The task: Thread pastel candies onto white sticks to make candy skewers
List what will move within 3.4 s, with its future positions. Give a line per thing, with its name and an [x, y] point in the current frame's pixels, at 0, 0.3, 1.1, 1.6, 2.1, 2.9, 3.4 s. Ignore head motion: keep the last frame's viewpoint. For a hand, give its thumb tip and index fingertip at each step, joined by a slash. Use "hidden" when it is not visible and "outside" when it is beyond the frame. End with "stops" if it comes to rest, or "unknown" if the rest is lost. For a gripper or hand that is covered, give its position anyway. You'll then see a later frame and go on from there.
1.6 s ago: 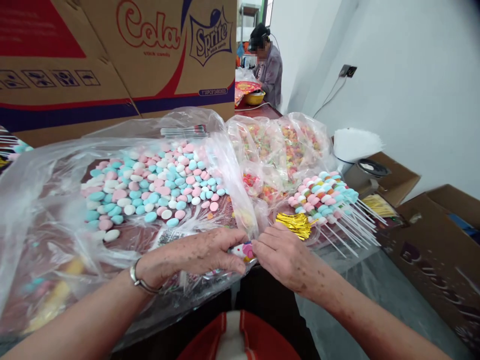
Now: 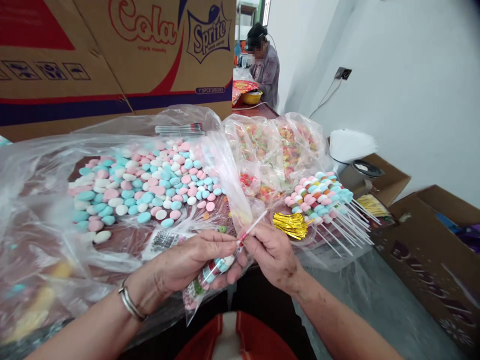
pastel candy skewer: [216, 268] [211, 263] [223, 235] [223, 239] [221, 239] [232, 243] [229, 238]
clear printed candy wrapper: [208, 276] [203, 272] [218, 245] [218, 248] [217, 248] [228, 252] [224, 249]
left hand: [241, 246]/[243, 266] [238, 244]/[231, 263] [238, 221]/[235, 233] [237, 221]/[233, 225] [234, 222]/[231, 227] [247, 220]/[240, 228] [245, 218]/[237, 222]
right hand: [246, 238]/[238, 245] [249, 251]/[236, 234] [293, 218]/[290, 220] [294, 220]/[289, 219] [298, 213]/[293, 214] [251, 224]/[248, 237] [246, 224]/[246, 230]

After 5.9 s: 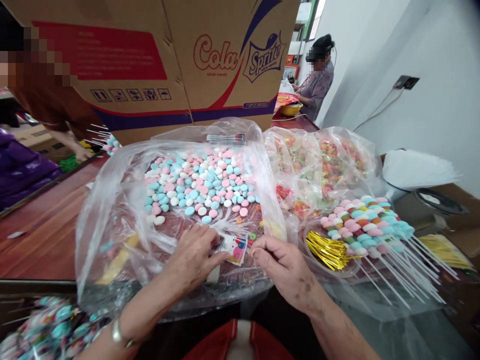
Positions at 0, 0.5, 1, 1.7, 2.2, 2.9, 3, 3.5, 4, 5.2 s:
clear printed candy wrapper: [223, 246] [229, 245] [234, 244] [247, 249] [248, 243] [250, 236] [251, 236] [244, 237] [242, 241] [236, 246]
pastel candy skewer: hidden hidden hidden hidden hidden [333, 213] [316, 224] [300, 231] [301, 230] [287, 247]
left hand: [227, 253]/[217, 250] [228, 243]/[222, 244] [232, 234]/[227, 245] [255, 236]/[246, 252] unknown
right hand: [254, 250]/[255, 264] [257, 247]/[256, 260] [248, 241]/[249, 227] [266, 230]/[270, 246] [332, 222]/[322, 216] [387, 241]/[376, 232] [370, 243]/[356, 235] [352, 244]/[337, 239] [352, 244]/[339, 238] [339, 252]/[332, 254]

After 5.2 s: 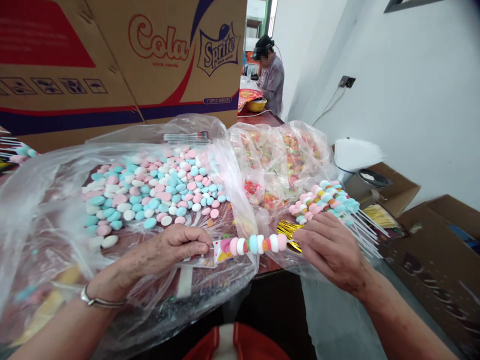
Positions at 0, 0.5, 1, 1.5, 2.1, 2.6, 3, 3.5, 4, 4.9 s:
pastel candy skewer: [257, 244] [262, 234] [257, 250] [256, 238] [250, 240] [253, 240] [255, 235] [254, 242] [247, 244] [239, 251]
left hand: [208, 247]/[204, 258] [207, 244]/[200, 257] [211, 251]/[206, 260] [199, 250]/[199, 258] [197, 251]/[197, 258] [201, 251]/[198, 261] [202, 249]/[198, 259] [204, 248]/[199, 257] [207, 252]/[203, 262] [205, 253]/[202, 260]
right hand: [302, 239]/[296, 242] [306, 236]/[298, 238] [299, 241]/[290, 242] [300, 239]/[293, 242] [292, 244]/[285, 243] [298, 244]/[287, 237] [300, 240]/[292, 233] [298, 247]/[290, 240] [286, 244]/[282, 246] [276, 239]/[275, 249]

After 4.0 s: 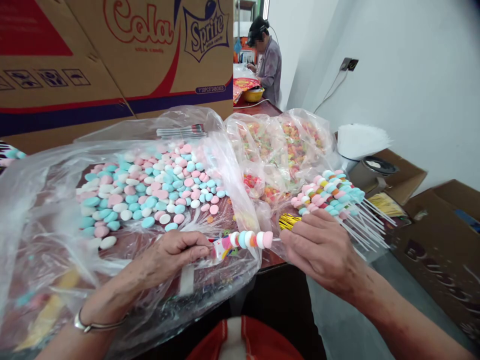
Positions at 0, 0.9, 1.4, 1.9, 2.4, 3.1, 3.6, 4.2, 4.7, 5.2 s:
clear printed candy wrapper: [205, 253] [204, 260] [204, 256] [204, 273] [203, 277] [204, 272] [218, 269] [184, 277] [190, 261] [194, 257]
pastel candy skewer: [247, 240] [240, 248] [237, 243] [236, 253] [228, 263] [225, 259] [229, 262] [218, 258] [219, 256] [210, 261]
left hand: [207, 250]/[204, 259] [205, 250]/[202, 258] [215, 268]/[224, 264] [236, 275]/[232, 267] [236, 282]/[232, 264] [234, 278]/[234, 254] [245, 286]/[249, 252] [209, 298]/[215, 279] [209, 272]/[208, 261] unknown
right hand: [290, 239]/[285, 242] [279, 234]/[277, 244] [276, 234]/[271, 239] [269, 237]/[263, 239] [257, 249]/[261, 262] [257, 245]/[262, 257] [250, 255]/[254, 265] [256, 246]/[253, 248] [257, 250]/[266, 264] [246, 249]/[248, 256]

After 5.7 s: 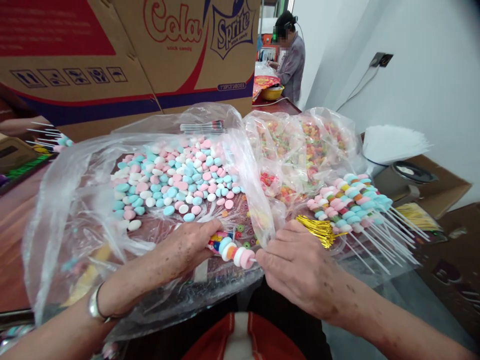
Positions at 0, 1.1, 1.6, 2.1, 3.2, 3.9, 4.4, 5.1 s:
clear printed candy wrapper: [211, 242] hidden [222, 289] [204, 291] [210, 290] [221, 283] [210, 286] [214, 289]
pastel candy skewer: [227, 248] [237, 267] [228, 284] [220, 281] [227, 283] [229, 280] [221, 280] [220, 282]
right hand: [264, 262]/[264, 270] [267, 261]/[271, 272] [252, 269]/[255, 281] [261, 257]/[261, 261] [269, 263]/[274, 279] [263, 265]/[273, 281] [259, 261]/[262, 267] [254, 260]/[265, 270]

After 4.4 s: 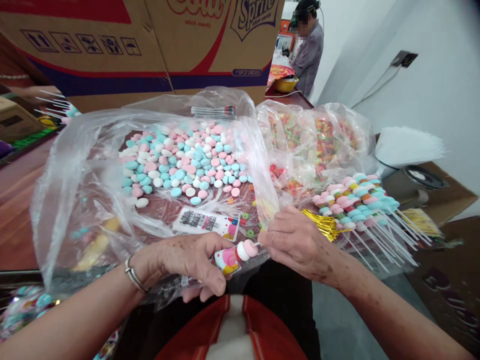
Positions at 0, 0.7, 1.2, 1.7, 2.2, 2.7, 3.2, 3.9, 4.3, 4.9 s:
clear printed candy wrapper: [216, 264] [220, 267] [228, 266] [215, 266] [226, 225] [221, 246] [217, 272] [234, 240] [242, 225] [228, 230]
pastel candy skewer: [227, 259] [226, 261] [232, 264] [220, 258] [228, 218] [225, 239] [223, 267] [237, 236] [243, 223] [232, 225]
left hand: [228, 301]/[232, 284] [234, 305]/[228, 286] [246, 300]/[249, 272] [244, 225]/[246, 248] [231, 194]/[227, 218] [241, 212]/[233, 224] [251, 244]/[250, 261] [260, 255]/[253, 264] [247, 226]/[244, 234] [241, 214]/[236, 227]
right hand: [265, 245]/[267, 251] [261, 243]/[270, 254] [250, 257]/[259, 267] [250, 225]/[252, 189] [230, 224]/[239, 192] [240, 219]/[245, 208] [256, 238]/[252, 249] [262, 256]/[269, 264] [319, 199]/[312, 210] [319, 204]/[313, 205]

